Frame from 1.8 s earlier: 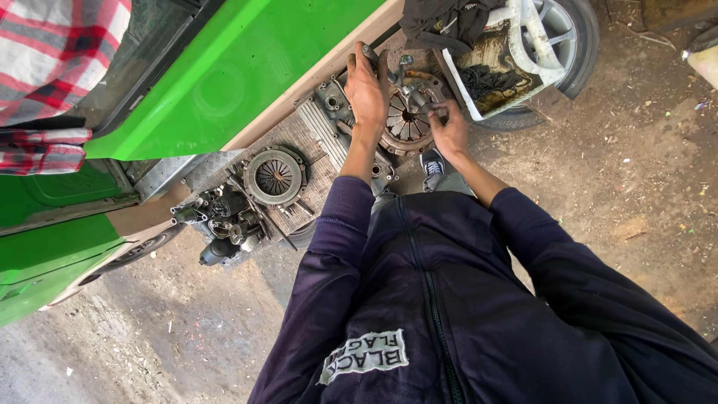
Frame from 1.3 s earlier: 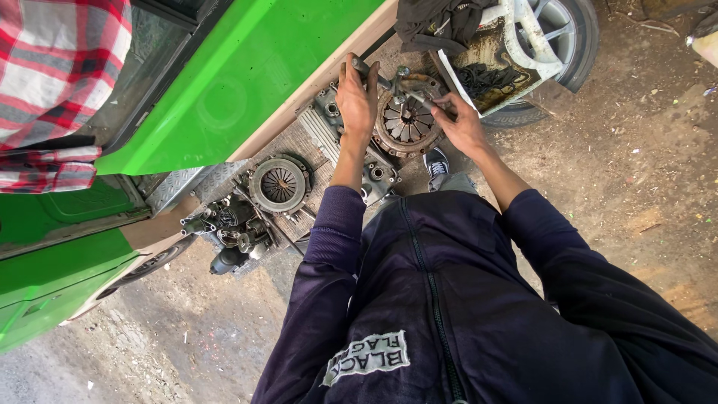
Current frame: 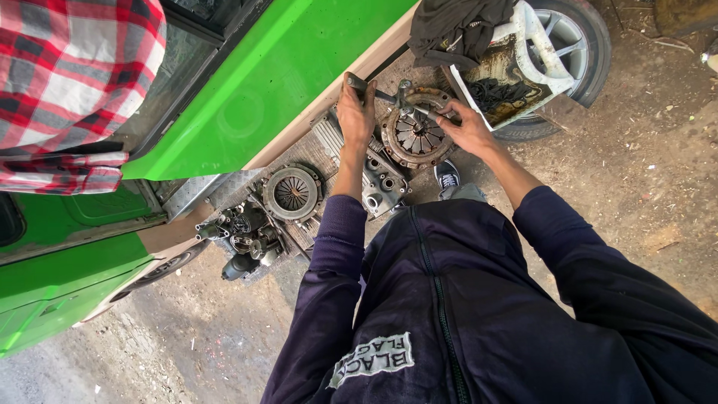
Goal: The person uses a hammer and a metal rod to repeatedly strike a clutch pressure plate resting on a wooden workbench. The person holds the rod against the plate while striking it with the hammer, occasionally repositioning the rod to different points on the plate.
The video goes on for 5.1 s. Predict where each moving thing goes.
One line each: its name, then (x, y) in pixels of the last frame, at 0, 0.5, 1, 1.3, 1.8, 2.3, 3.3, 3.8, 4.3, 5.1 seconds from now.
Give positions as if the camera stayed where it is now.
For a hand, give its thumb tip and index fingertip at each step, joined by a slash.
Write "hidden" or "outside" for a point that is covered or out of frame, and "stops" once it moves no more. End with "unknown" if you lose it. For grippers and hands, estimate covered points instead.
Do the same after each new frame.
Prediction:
metal rod with dark handle: (436, 116) (436, 109) (425, 137) (426, 126) (432, 132) (437, 128) (427, 127) (428, 130) (458, 114) (415, 109)
left hand: (373, 84)/(344, 72) (374, 88)/(345, 76) (373, 88)/(345, 78) (370, 85)/(342, 76) (381, 87)/(352, 77) (383, 85)/(354, 73) (391, 79)/(363, 64) (390, 77)/(366, 60) stops
right hand: (437, 123)/(442, 118) (439, 115)/(442, 114) (428, 137)/(429, 130) (430, 129)/(435, 126) (433, 134)/(437, 130) (440, 130)/(444, 128) (433, 132)/(438, 132) (427, 137)/(431, 132) (454, 123)/(456, 120) (423, 122)/(419, 109)

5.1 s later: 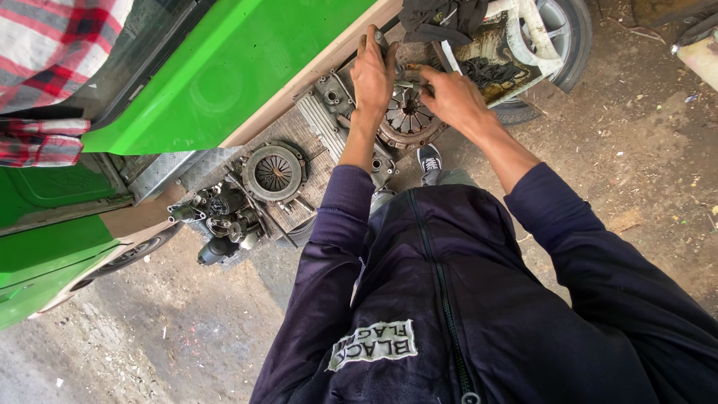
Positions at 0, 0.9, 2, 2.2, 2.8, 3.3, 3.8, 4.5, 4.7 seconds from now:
hammer-like dark metal tool: (394, 63) (397, 60) (391, 59) (390, 56) (382, 66) (382, 72) (385, 82) (392, 71) (390, 69)
metal rod with dark handle: (417, 85) (428, 75) (449, 76) (425, 93) (425, 108) (447, 95) (455, 95) (426, 137) (437, 99)
left hand: (393, 45)/(368, 23) (399, 44)/(374, 21) (393, 42)/(368, 19) (391, 44)/(363, 24) (384, 55)/(359, 39) (380, 63)/(353, 51) (380, 65)/(349, 52) (394, 60)/(366, 41) (391, 61)/(363, 43)
right hand: (425, 100)/(421, 86) (440, 91)/(446, 87) (454, 85)/(458, 80) (426, 100)/(430, 99) (433, 105)/(437, 104) (440, 100)/(442, 98) (450, 97)/(454, 96) (434, 121)/(434, 119) (440, 108)/(443, 105)

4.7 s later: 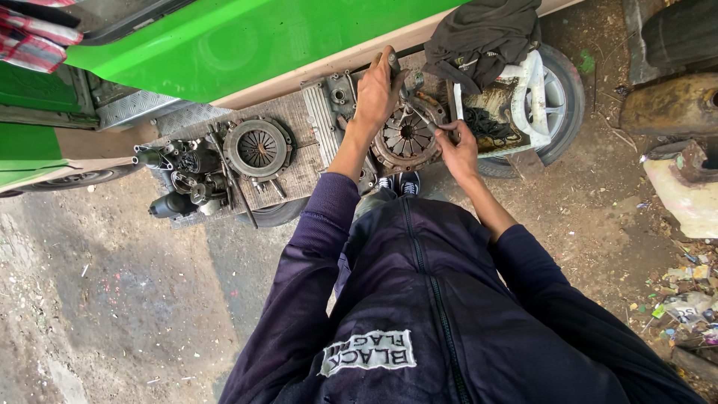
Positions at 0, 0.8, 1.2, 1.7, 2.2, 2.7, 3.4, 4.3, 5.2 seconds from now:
hammer-like dark metal tool: (402, 81) (396, 77) (401, 73) (393, 81) (389, 77) (386, 78) stops
metal rod with dark handle: (433, 126) (441, 126) (442, 126) (438, 121) (408, 135) (436, 113) (430, 102) (428, 110) (429, 113)
left hand: (405, 74)/(386, 47) (401, 63)/(384, 30) (403, 60)/(391, 28) (397, 66)/(377, 34) (393, 63)/(372, 33) (389, 66)/(368, 38) (380, 67)/(359, 42) (378, 67)/(355, 40) (380, 72)/(369, 45)
right hand: (434, 134)/(437, 133) (439, 124)/(442, 123) (437, 127)/(441, 126) (432, 129)/(436, 129) (420, 135)/(421, 133) (433, 123)/(436, 123) (428, 114)/(433, 114) stops

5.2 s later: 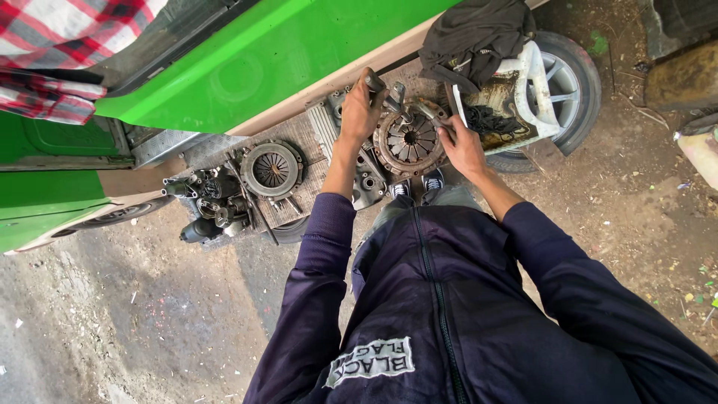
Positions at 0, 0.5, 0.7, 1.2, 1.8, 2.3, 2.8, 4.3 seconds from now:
metal rod with dark handle: (439, 122) (428, 119) (432, 115) (442, 109) (433, 103) (438, 125) (423, 139) (443, 111)
right hand: (435, 126)/(441, 120) (430, 131)/(439, 127) (434, 124)/(440, 120) (440, 122)/(443, 120) (438, 114)/(441, 112) (437, 133)/(443, 131) (428, 146)/(431, 143) (450, 114)/(453, 112)

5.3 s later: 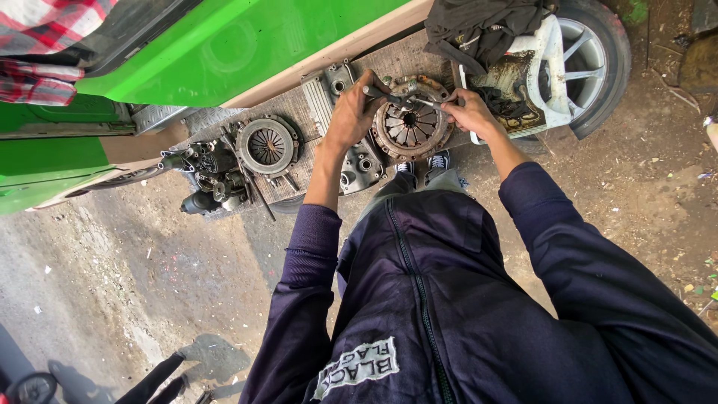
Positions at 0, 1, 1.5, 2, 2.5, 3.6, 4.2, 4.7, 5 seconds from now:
hammer-like dark metal tool: (388, 97) (380, 91) (382, 90) (385, 97) (380, 94) (374, 90) (377, 93) stops
metal rod with dark handle: (438, 103) (431, 140) (426, 132) (428, 138) (424, 125) (440, 117) (432, 120) (433, 113) (427, 119)
left hand: (386, 97)/(374, 65) (373, 82)/(348, 59) (377, 77)/(356, 54) (379, 86)/(356, 62) (375, 82)/(350, 57) (368, 80)/(342, 60) stops
right hand: (448, 104)/(450, 101) (432, 145)/(439, 140) (432, 146)/(435, 135) (434, 142)/(436, 133) (426, 139)/(428, 131) (439, 131)/(447, 126) (437, 120)/(442, 117) (435, 120)/(441, 116) (431, 120)/(436, 116)

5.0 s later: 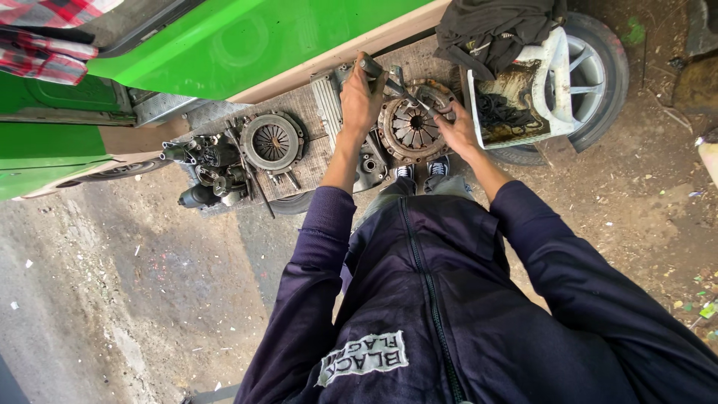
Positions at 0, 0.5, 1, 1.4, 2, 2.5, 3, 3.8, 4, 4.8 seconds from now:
hammer-like dark metal tool: (388, 82) (385, 78) (389, 78) (403, 70) (411, 64) stops
metal rod with dark handle: (433, 112) (433, 106) (428, 119) (431, 124) (436, 121) (438, 118) (440, 113) (435, 114) (435, 116) (450, 126)
left hand: (382, 68)/(358, 47) (383, 74)/(358, 50) (387, 64)/(363, 44) (402, 62)/(378, 33) (411, 51)/(393, 21) (414, 50)/(394, 19) (410, 53)/(390, 23) (408, 53)/(386, 26) (408, 54)/(386, 25) (408, 57)/(390, 29)
right hand: (436, 113)/(441, 110) (432, 113)/(440, 105) (434, 122)/(442, 119) (434, 126)/(442, 120) (441, 128)/(446, 119) (445, 128)/(450, 115) (448, 126)/(452, 114) (443, 131)/(446, 111) (441, 127)/(447, 107) (452, 129)/(455, 121)

